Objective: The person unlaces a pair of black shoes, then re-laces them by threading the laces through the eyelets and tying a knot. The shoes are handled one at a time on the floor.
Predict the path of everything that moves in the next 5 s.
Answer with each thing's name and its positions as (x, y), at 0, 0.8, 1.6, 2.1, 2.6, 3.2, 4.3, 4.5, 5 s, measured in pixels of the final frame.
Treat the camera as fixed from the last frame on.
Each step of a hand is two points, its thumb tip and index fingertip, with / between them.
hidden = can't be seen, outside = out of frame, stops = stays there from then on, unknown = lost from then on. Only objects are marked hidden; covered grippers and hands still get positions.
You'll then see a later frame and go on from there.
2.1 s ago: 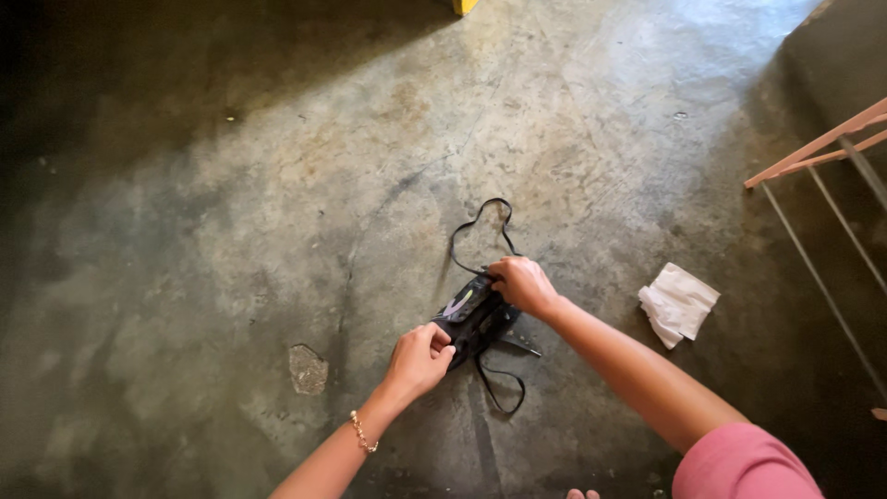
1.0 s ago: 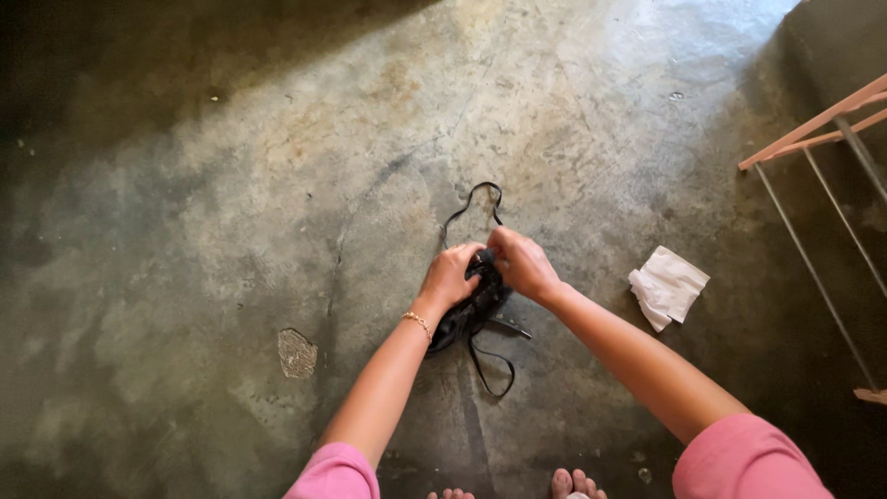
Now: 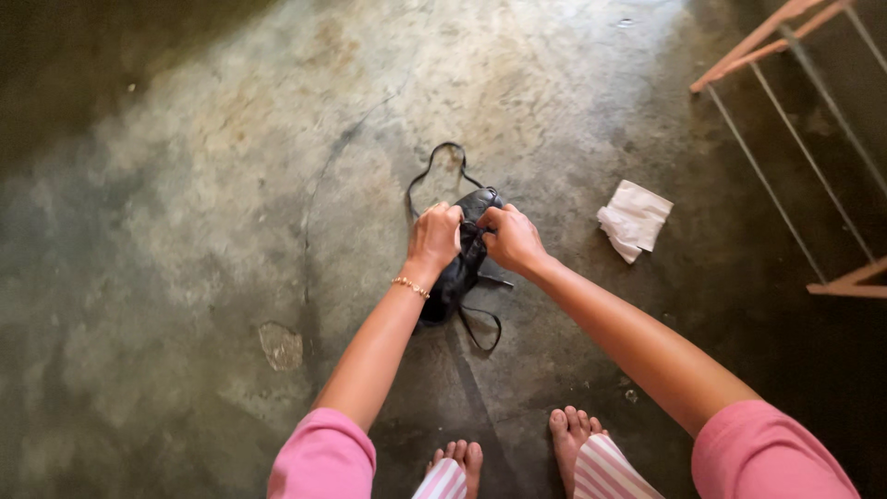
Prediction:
black shoe: (463, 258) (625, 317) (782, 460) outside outside outside outside outside outside
black shoelace: (463, 201) (628, 289) (786, 435) (726, 468) (755, 482) outside outside outside outside
left hand: (454, 221)/(458, 219) (622, 265)/(626, 258) (801, 424)/(808, 413) outside/(831, 493) outside outside outside outside outside
right hand: (488, 237)/(483, 224) (651, 292)/(651, 285) (808, 448)/(818, 460) outside outside outside outside outside outside

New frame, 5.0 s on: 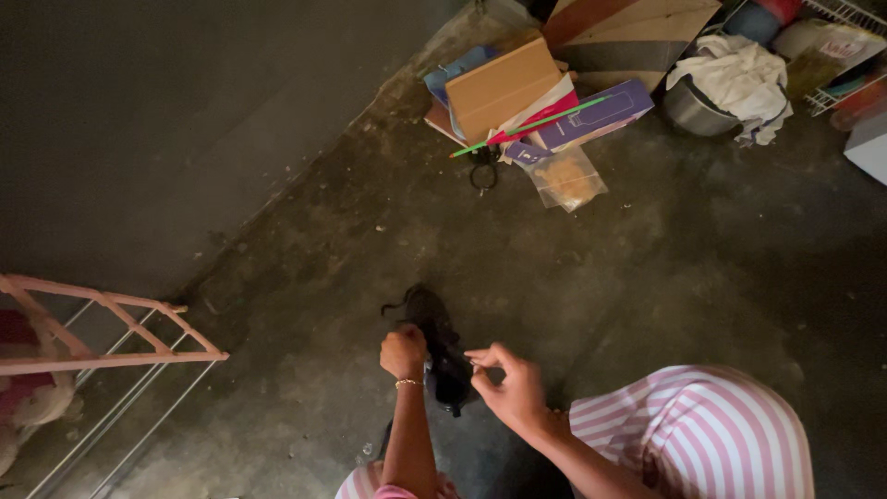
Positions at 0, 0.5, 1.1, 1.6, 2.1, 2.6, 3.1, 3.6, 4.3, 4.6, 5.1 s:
black shoe: (438, 345) (437, 346) (436, 345) (442, 344) (441, 342) (439, 341) (439, 337) (432, 349) (350, 408) (341, 454) (365, 408)
black shoelace: (446, 347) (463, 346) (476, 348) (489, 360) (514, 379) (514, 393) (511, 390) (474, 391) outside outside (461, 435)
left hand: (414, 328)/(412, 331) (413, 326)/(409, 332) (414, 325)/(411, 327) (413, 321)/(413, 329) (416, 321)/(415, 323) (414, 318)/(410, 326) (415, 320)/(412, 325) (412, 338)/(389, 336) (322, 425)/(310, 431) (311, 473)/(299, 486) (341, 429)/(330, 435)
right hand: (478, 369)/(482, 367) (502, 351)/(502, 348) (529, 354)/(526, 350) (552, 372)/(548, 365) (612, 393)/(606, 387) (680, 448)/(676, 419) (665, 412)/(650, 397) (587, 382)/(580, 364) (416, 474)/(398, 467) (368, 467)/(357, 466) (407, 378)/(395, 380)

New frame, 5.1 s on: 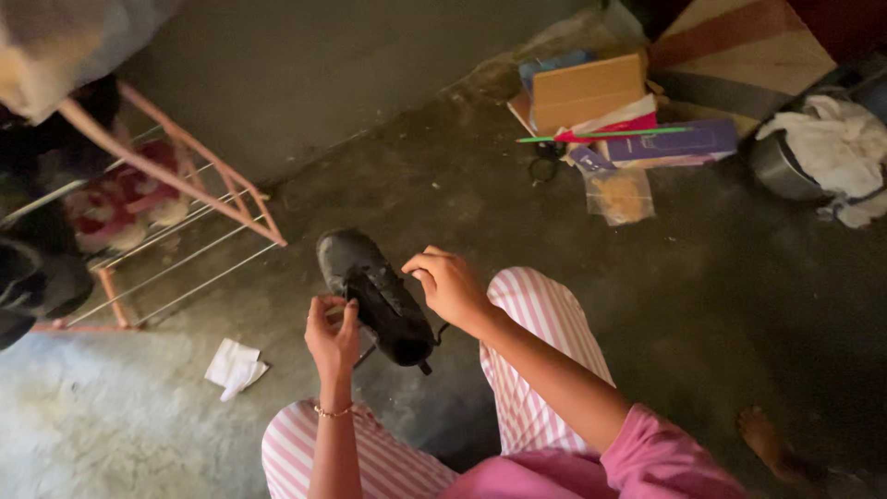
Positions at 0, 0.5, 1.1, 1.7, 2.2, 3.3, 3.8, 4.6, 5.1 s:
black shoe: (376, 297) (450, 271) (467, 266) (467, 267) (455, 265) (318, 291) (248, 337) (165, 441) (209, 494)
black shoelace: (439, 330) (466, 266) (495, 291) (462, 264) (444, 253) (296, 283) (233, 336) (257, 421) (260, 422)
left hand: (353, 302)/(343, 304) (429, 264)/(419, 259) (451, 263)/(439, 255) (456, 266)/(447, 261) (441, 256)/(431, 257) (298, 291)/(283, 294) (230, 341)/(214, 348) (155, 448)/(149, 461) outside
right hand: (416, 271)/(406, 268) (476, 275)/(476, 261) (506, 271)/(505, 259) (469, 269)/(476, 264) (451, 257)/(454, 254) (290, 268)/(295, 261) (242, 336)/(241, 321) (178, 430)/(172, 424) (212, 481)/(207, 477)

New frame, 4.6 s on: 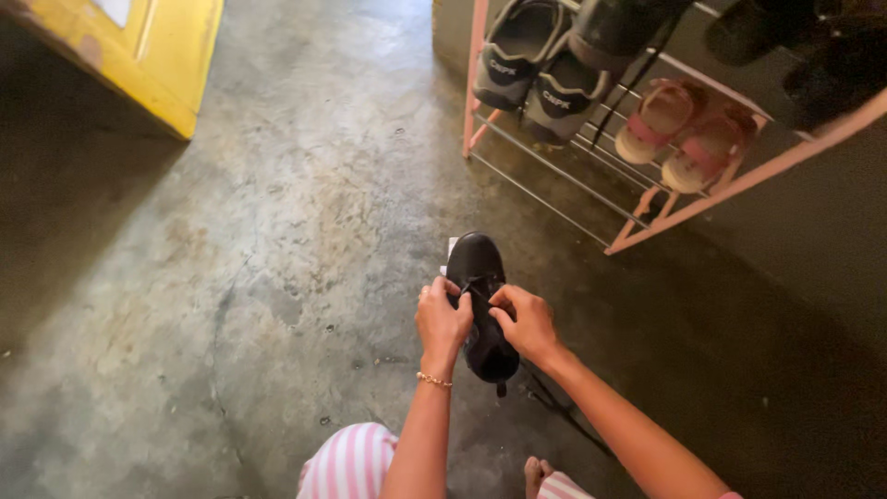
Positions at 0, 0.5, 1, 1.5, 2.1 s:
black shoe: (481, 305) (419, 339) (411, 343) (398, 350) (396, 368)
black shoelace: (534, 383) (505, 362) (478, 374) (465, 373) (426, 330)
left hand: (465, 294)/(451, 293) (404, 338)/(393, 343) (395, 337)/(381, 339) (393, 325)/(390, 324) (365, 304)/(369, 311)
right hand: (491, 309)/(495, 300) (437, 342)/(437, 334) (410, 341)/(407, 336) (416, 320)/(413, 316) (394, 301)/(394, 298)

